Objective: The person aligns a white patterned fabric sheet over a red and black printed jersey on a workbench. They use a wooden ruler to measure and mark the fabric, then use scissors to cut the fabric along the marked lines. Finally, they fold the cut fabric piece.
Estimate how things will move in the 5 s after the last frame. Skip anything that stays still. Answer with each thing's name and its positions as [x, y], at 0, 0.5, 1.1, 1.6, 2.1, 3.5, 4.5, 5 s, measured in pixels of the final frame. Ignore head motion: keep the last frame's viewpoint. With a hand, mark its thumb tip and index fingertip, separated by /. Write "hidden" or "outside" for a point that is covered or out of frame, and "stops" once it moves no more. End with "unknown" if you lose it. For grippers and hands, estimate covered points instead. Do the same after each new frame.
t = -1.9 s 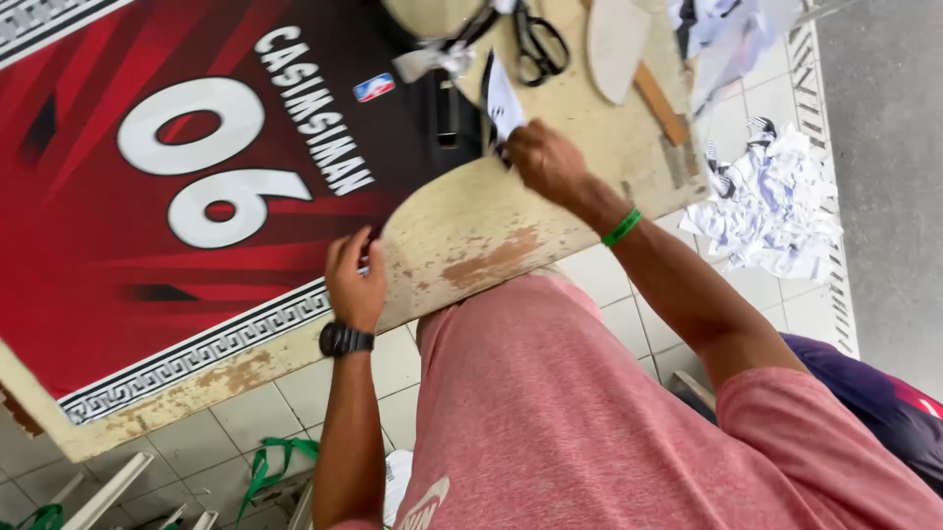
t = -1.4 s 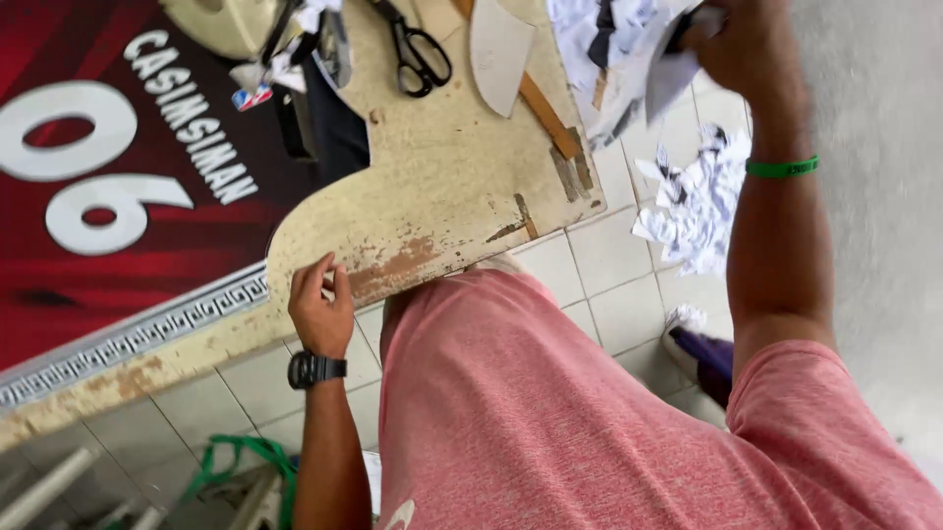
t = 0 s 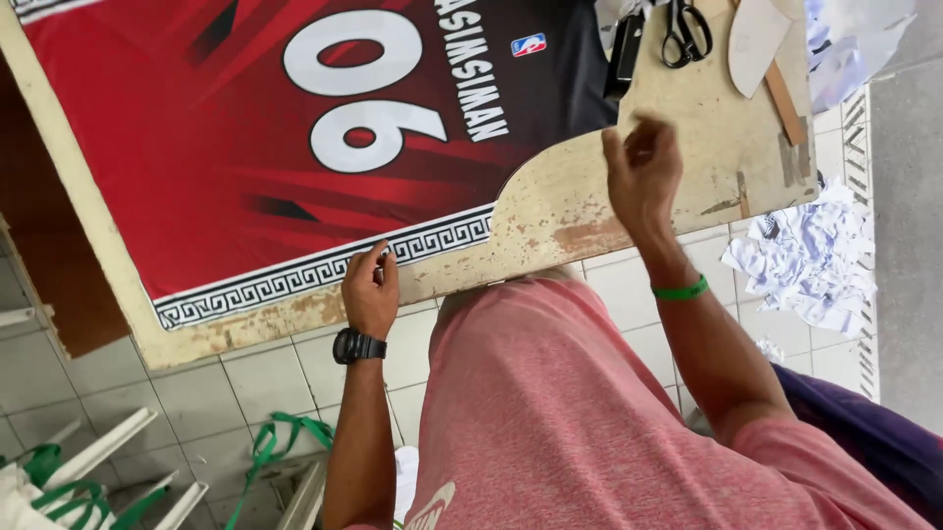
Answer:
black stapler: [625, 53] outside hidden hidden hidden hidden hidden hidden
left hand: [391, 257]/[386, 243] [418, 275]/[411, 261] [415, 244]/[404, 229] [413, 226]/[385, 209] [412, 229]/[384, 211] [335, 340]/[334, 340] [185, 343]/[179, 317] [188, 321]/[182, 302]
right hand: [600, 134]/[625, 120] outside outside [531, 51]/outside [550, 27]/outside [547, 294]/[546, 289] [430, 262]/[432, 242] [484, 237]/[481, 230]

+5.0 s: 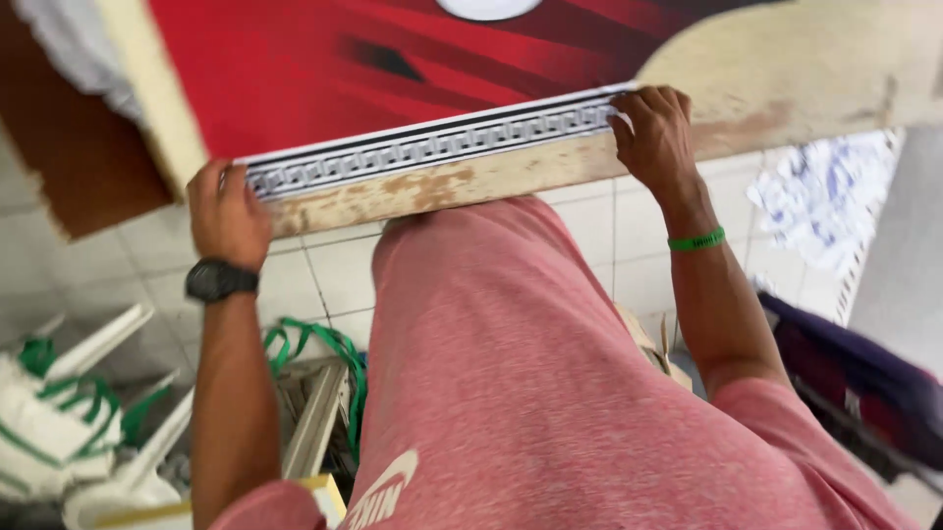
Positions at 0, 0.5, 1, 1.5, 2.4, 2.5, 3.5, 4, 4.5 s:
red and black jersey back panel printed CASIMSIMAN 06: [413, 66] [413, 66] [413, 66] [413, 66] [413, 66] [413, 66] outside outside outside
left hand: [252, 192]/[246, 168] [273, 198]/[265, 177] [272, 197]/[265, 176] [271, 197]/[264, 176] [351, 162]/[338, 149] [437, 147]/[431, 134] [591, 118]/[586, 123] [590, 117]/[588, 119] [587, 115]/[590, 115]
right hand: [610, 119]/[609, 110] [598, 135]/[599, 125] [602, 130]/[598, 128] [609, 125]/[598, 131] [611, 111]/[613, 110] [625, 110]/[628, 111] [626, 135]/[626, 140] [614, 123]/[612, 132] [614, 127]/[629, 118]

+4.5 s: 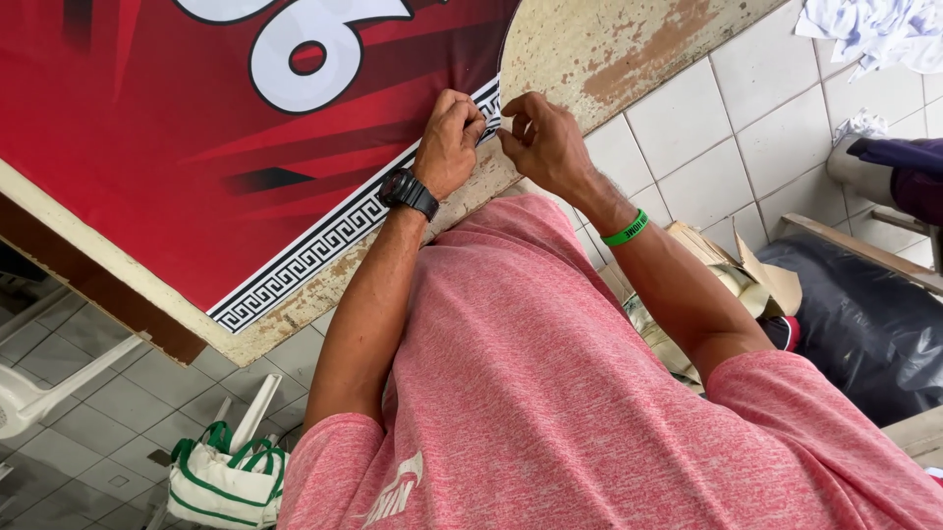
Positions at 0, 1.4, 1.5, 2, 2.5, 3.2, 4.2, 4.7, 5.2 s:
red and black jersey back panel printed CASIMSIMAN 06: [221, 110] [226, 134] [233, 134] [233, 125] [241, 155] [256, 172] [275, 169] [301, 161] [302, 155]
left hand: [477, 124]/[477, 125] [484, 143]/[479, 132] [483, 138]/[480, 130] [493, 139]/[488, 132] [485, 165]/[470, 142] [426, 202]/[407, 197] [421, 168]/[410, 145] [334, 242]/[327, 234] [272, 301]/[258, 292]
right hand: [501, 130]/[510, 116] [494, 111]/[496, 108] [491, 112]/[494, 109] [494, 117]/[493, 108] [492, 122]/[494, 113] [494, 121]/[493, 110] [480, 116]/[502, 105] [495, 112]/[501, 95] [487, 116]/[505, 104]

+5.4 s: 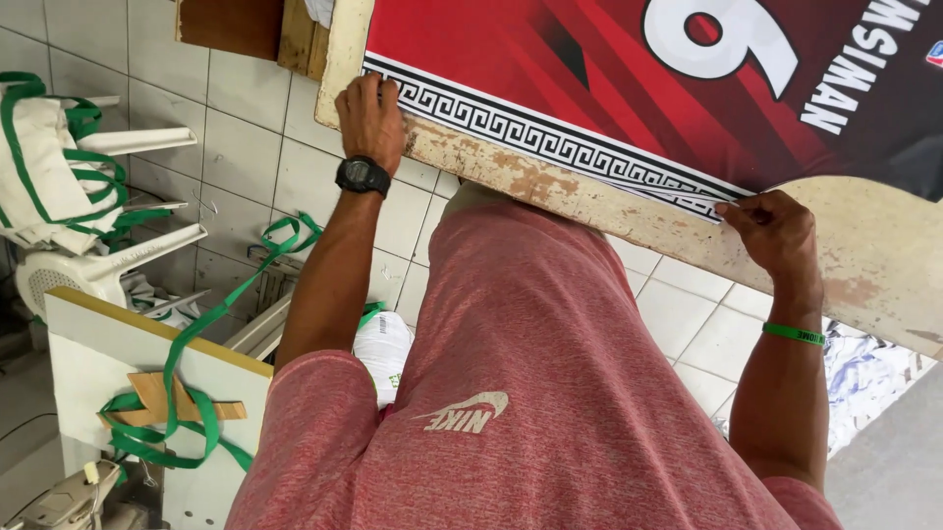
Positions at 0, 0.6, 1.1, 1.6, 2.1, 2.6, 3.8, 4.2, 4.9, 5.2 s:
left hand: [385, 107]/[388, 84] [357, 96]/[361, 83] [357, 98]/[368, 87] [363, 92]/[365, 91] [365, 101]/[365, 95] [370, 97]/[364, 93] [362, 80]/[362, 80] [379, 98]/[379, 70] [373, 85]/[369, 83] [376, 81]/[376, 74]

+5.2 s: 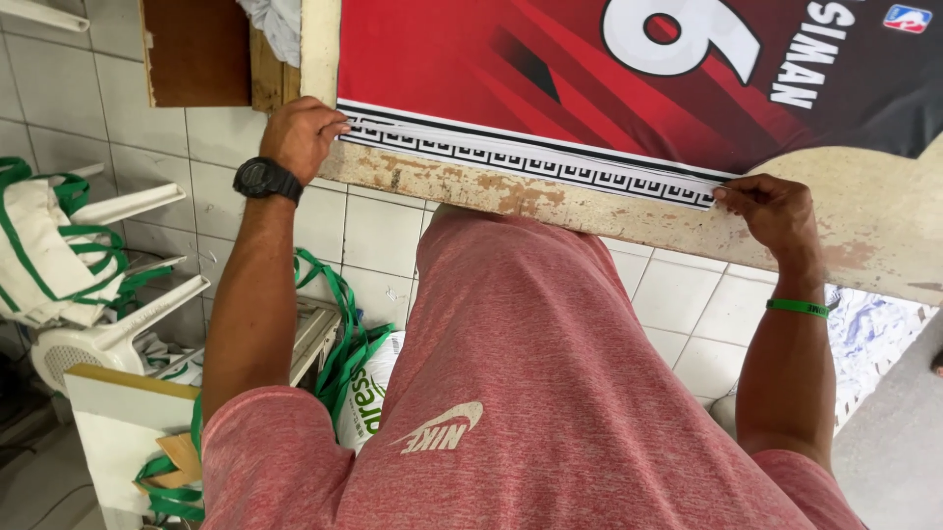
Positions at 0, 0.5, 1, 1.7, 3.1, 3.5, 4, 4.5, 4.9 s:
red and black jersey back panel printed CASIMSIMAN 06: [604, 66] [641, 24] outside outside outside outside outside outside outside
left hand: [348, 124]/[346, 117] [337, 82]/[336, 78] outside [489, 14]/outside outside outside outside [361, 145]/[370, 120] [324, 153]/[339, 129]
right hand: [716, 194]/[725, 191] [754, 160]/[762, 160] [782, 62]/[790, 76] [700, 55]/[698, 38] [780, 56]/[783, 65] [784, 55]/[785, 40] [761, 63]/[759, 55] [702, 185]/[680, 159] [713, 215]/[707, 202]

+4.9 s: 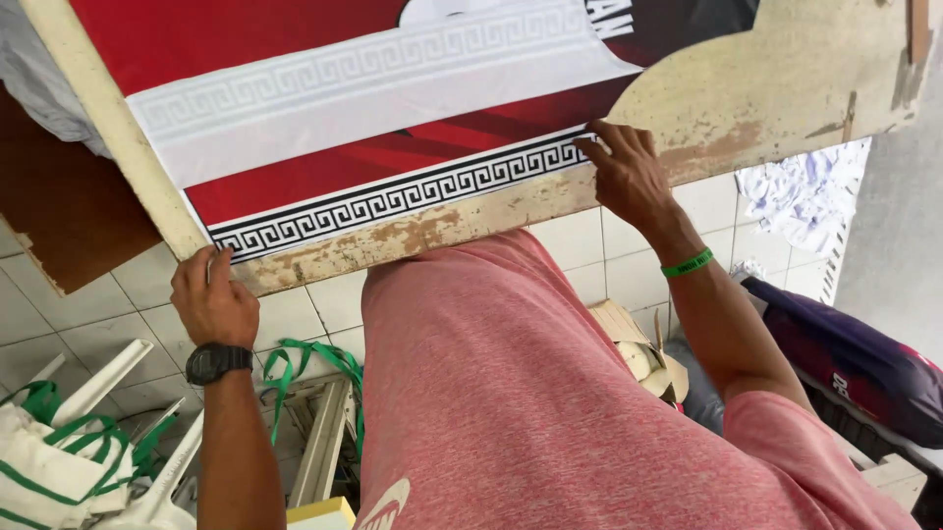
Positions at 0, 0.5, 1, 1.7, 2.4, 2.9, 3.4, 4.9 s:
red and black jersey back panel printed CASIMSIMAN 06: [368, 44] [378, 43] [386, 14] [380, 16] outside outside outside outside
left hand: [223, 283]/[223, 256] [94, 174]/[92, 153] [158, 135]/[154, 111] [151, 124]/[148, 107] [119, 121]/[110, 118] outside outside outside
right hand: [601, 166]/[588, 159] [581, 37]/[568, 10] [594, 16]/[583, 2] [584, 19]/[583, 12] outside outside outside unknown

